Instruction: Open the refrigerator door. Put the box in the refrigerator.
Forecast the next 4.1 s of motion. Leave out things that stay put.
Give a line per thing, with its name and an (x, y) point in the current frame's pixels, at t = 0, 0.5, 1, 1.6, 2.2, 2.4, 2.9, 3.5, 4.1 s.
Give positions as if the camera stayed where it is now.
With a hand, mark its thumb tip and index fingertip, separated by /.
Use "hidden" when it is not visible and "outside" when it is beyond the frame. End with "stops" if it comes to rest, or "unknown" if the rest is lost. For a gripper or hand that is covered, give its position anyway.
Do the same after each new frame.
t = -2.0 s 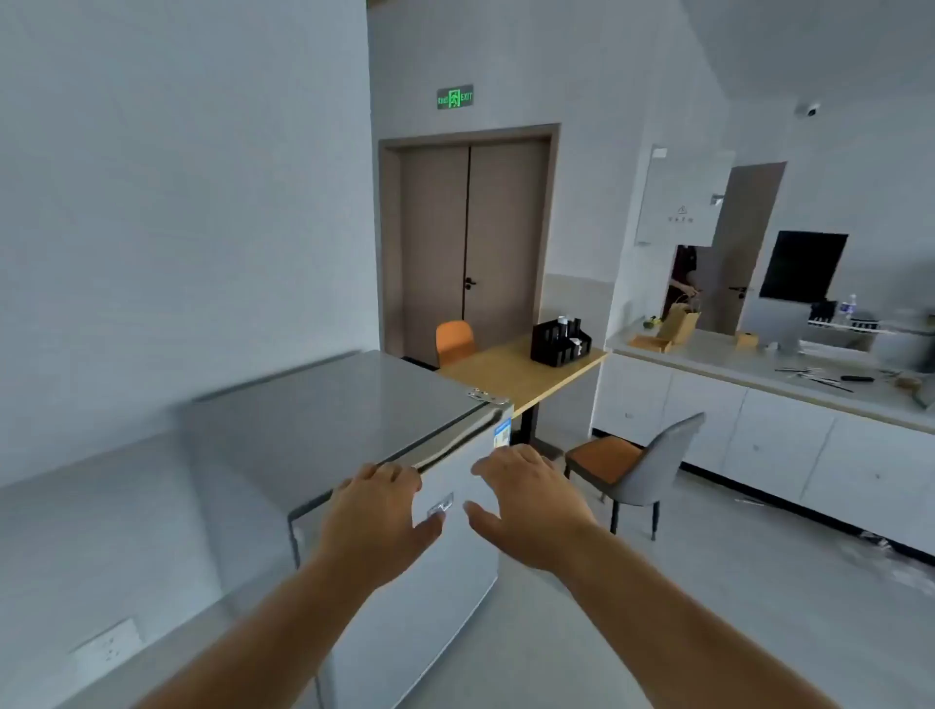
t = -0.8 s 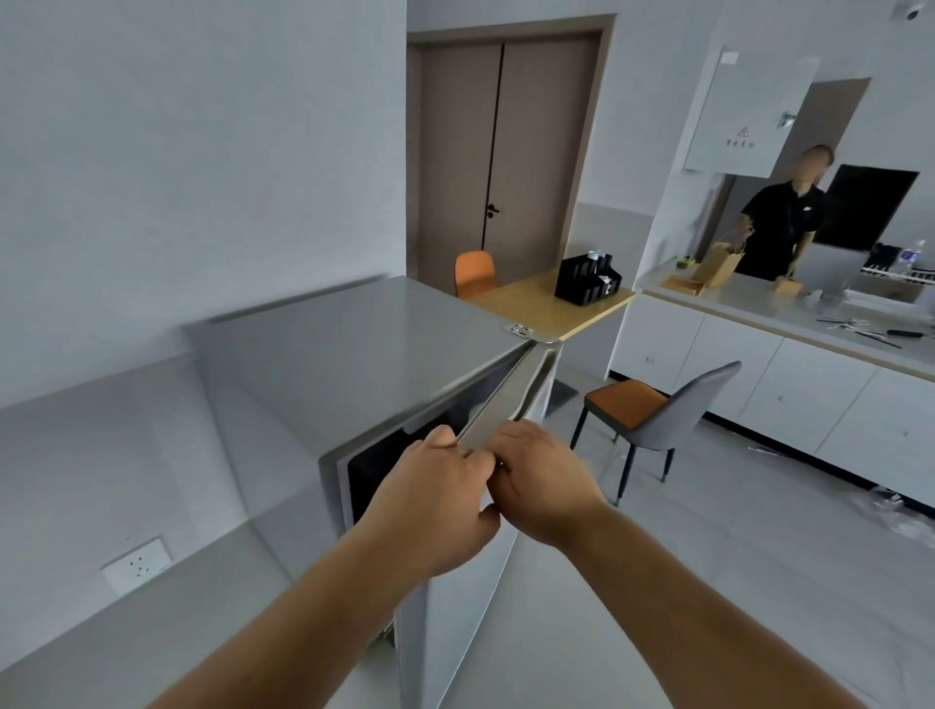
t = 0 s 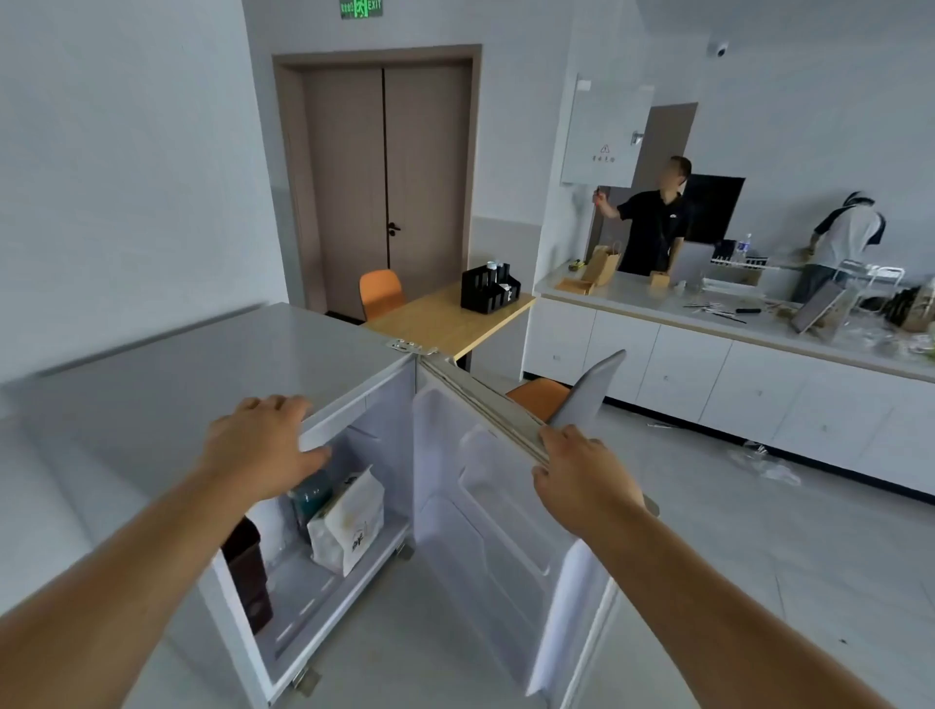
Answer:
mini refrigerator door: (504, 526) (532, 506) (540, 502) (544, 459) stops
white bread package with yellow label: (348, 522) (348, 522) (348, 522) (348, 522) (340, 503) (336, 503) (349, 471) (343, 463) (337, 463)
left hand: (333, 444)/(309, 403) (310, 461)/(295, 403) (310, 460)/(298, 403) (361, 573)/(359, 550) (348, 535)/(312, 519) (344, 532)/(308, 517) (374, 510)/(365, 511) (372, 495)/(356, 501) (291, 486)/(283, 487)
right hand: (538, 462)/(543, 450) (585, 431)/(579, 398) (594, 426)/(586, 392) (478, 503)/(474, 485) (344, 493)/(358, 516) (338, 492)/(345, 503) (368, 466)/(366, 466) (353, 455)/(355, 452) (335, 460)/(332, 450)

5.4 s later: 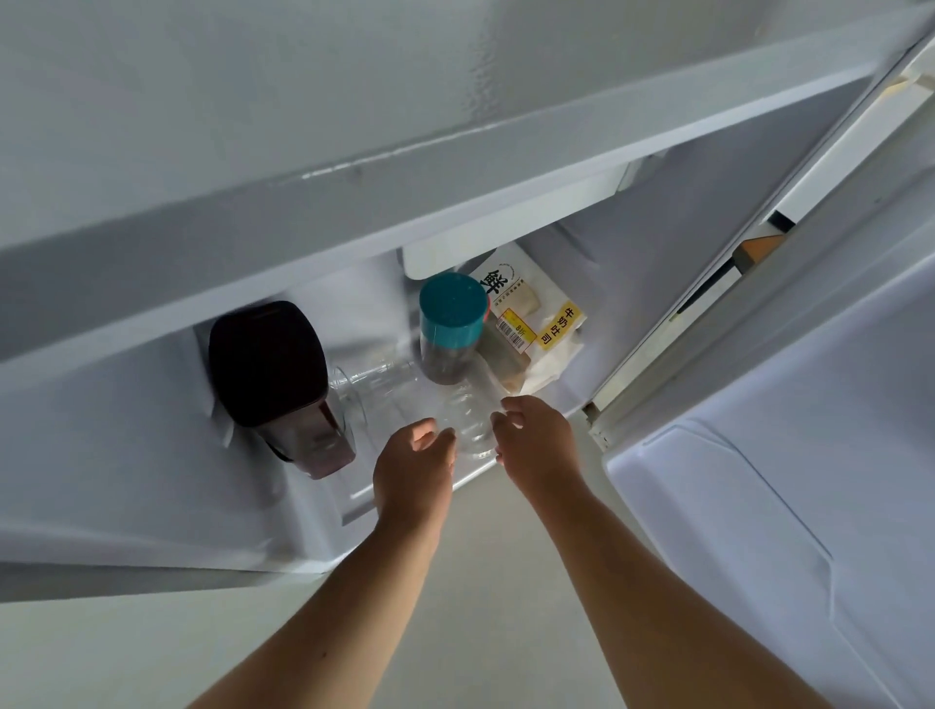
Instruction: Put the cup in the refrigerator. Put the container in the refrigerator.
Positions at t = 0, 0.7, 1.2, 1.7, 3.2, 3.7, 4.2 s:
clear plastic cup: (377, 395) (377, 395) (386, 399) (471, 392) stops
container with dark brown lid: (272, 373) (272, 373) (272, 373) (272, 373) (356, 346) (357, 364) (366, 373)
left hand: (453, 427)/(440, 416) (428, 449)/(383, 408) (414, 429)/(396, 393) (456, 445)/(452, 416) (375, 362)/(426, 379) (389, 394)/(427, 409) (398, 416)/(425, 420)
right hand: (497, 412)/(501, 400) (481, 425)/(477, 406) (441, 398)/(439, 407) (445, 406)/(494, 352) (387, 304)/(395, 333) (393, 332)/(416, 345) (399, 376)/(413, 375)

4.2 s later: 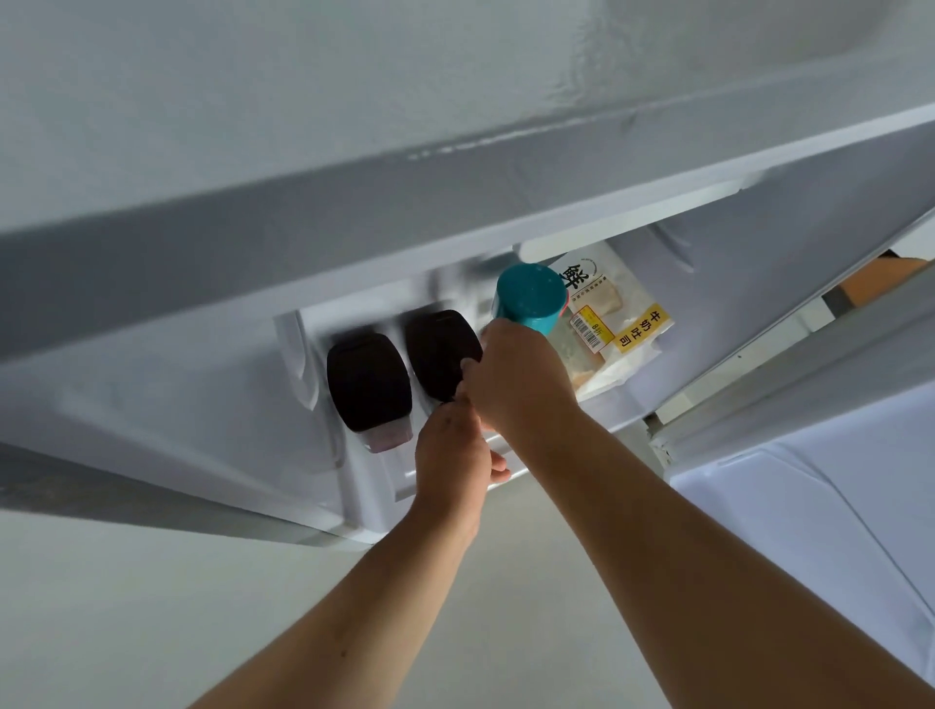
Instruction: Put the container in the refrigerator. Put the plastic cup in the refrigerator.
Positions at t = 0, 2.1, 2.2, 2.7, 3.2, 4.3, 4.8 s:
clear plastic cup: (545, 397) (545, 397) (545, 397) (545, 397) (562, 404) (593, 600) outside
clear plastic cup: (546, 387) (546, 387) (546, 387) (546, 387) (555, 394) (581, 554) outside
container with dark brown lid: (443, 354) (475, 355) stops
container with dark brown lid: (370, 387) (400, 367) (400, 368) (408, 378) stops
left hand: (465, 400)/(491, 408) (436, 432)/(407, 382) (420, 400)/(417, 392) (487, 419)/(491, 415) (537, 380)/(521, 386) (558, 493)/(529, 475) outside/(519, 685)
right hand: (471, 361)/(484, 361) (402, 417)/(399, 371) (400, 418)/(398, 373) (610, 392)/(603, 415) (571, 367)/(567, 393) (602, 502)/(591, 490) outside/(597, 675)

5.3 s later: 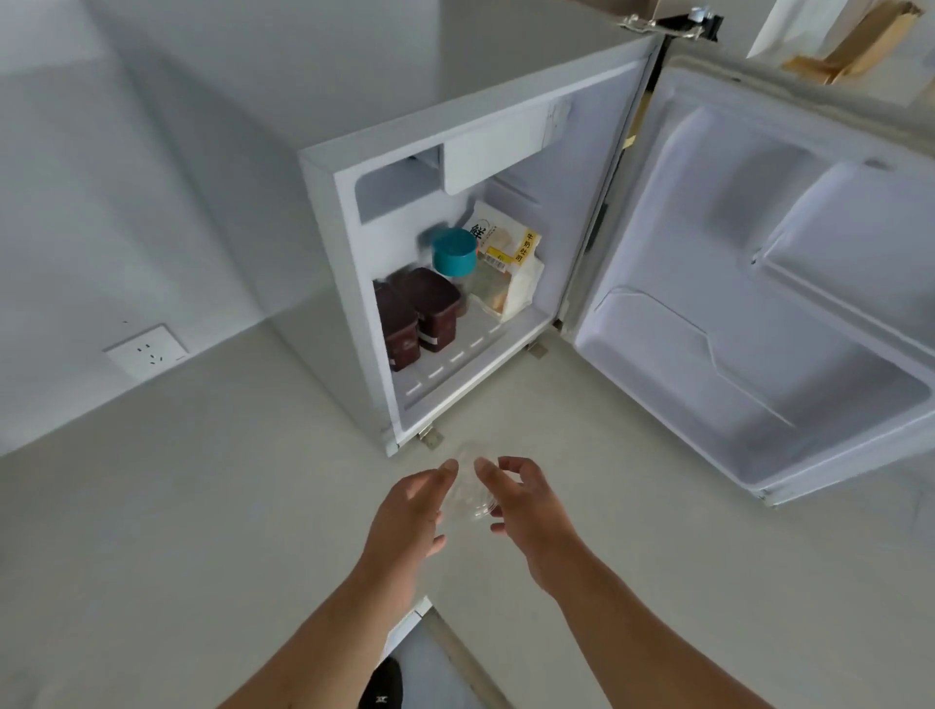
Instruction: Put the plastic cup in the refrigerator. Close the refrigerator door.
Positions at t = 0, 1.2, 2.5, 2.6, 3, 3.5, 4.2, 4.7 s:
mini refrigerator door: (760, 278) (760, 278) (760, 278) (760, 278) (760, 278) (760, 278) (774, 324) (703, 314)
clear plastic cup: (469, 490) (317, 432) (331, 444) (331, 444) hidden hidden hidden hidden
clear plastic cup: (469, 481) (319, 427) (329, 438) (329, 438) hidden hidden hidden hidden
left hand: (448, 458)/(445, 466) (311, 422)/(326, 438) (517, 357)/(502, 331) (541, 327)/(518, 300) (647, 137)/(594, 56) (546, 103)/(489, 39) (479, 111)/(486, 40) (503, 100)/(486, 43)
right hand: (480, 459)/(488, 461) (330, 431)/(363, 453) (528, 346)/(533, 344) (552, 316)/(556, 309) (655, 113)/(686, 70) (918, 140)/outside outside (923, 249)/(866, 275)

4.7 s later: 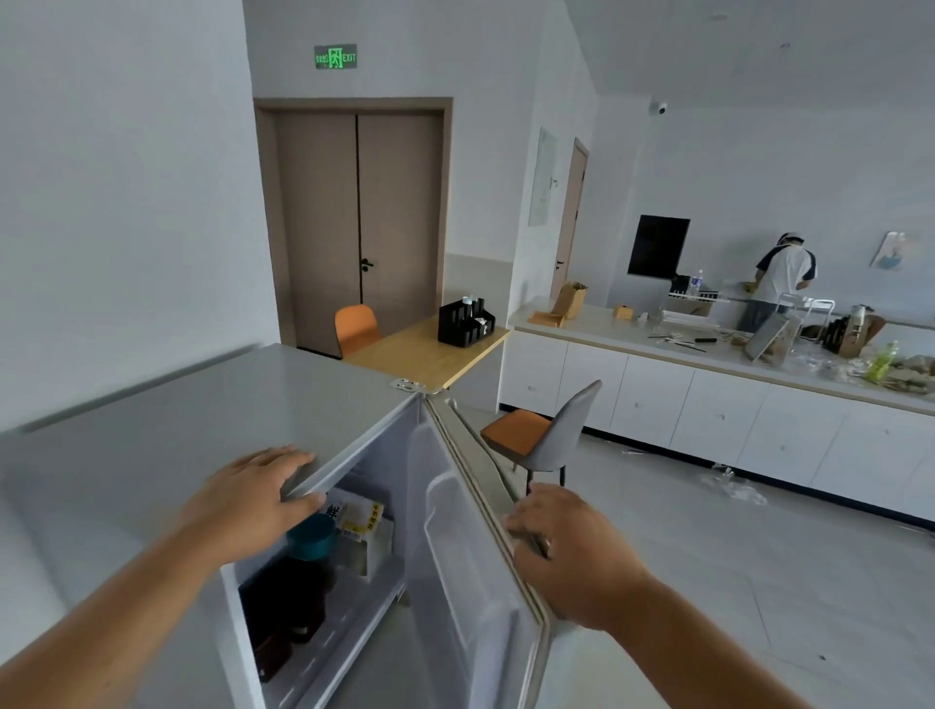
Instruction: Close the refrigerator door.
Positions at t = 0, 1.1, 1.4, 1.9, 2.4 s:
mini refrigerator door: (475, 570) (349, 556) (334, 584) (326, 598) (323, 600)
left hand: (325, 489)/(312, 447) (321, 473)/(307, 449) (317, 470)/(307, 449) (303, 470)/(307, 450) (304, 469)/(308, 448)
right hand: (522, 539)/(519, 545) (325, 544)/(339, 532) (307, 537)/(317, 527) (277, 535)/(298, 516) (277, 535)/(300, 517)

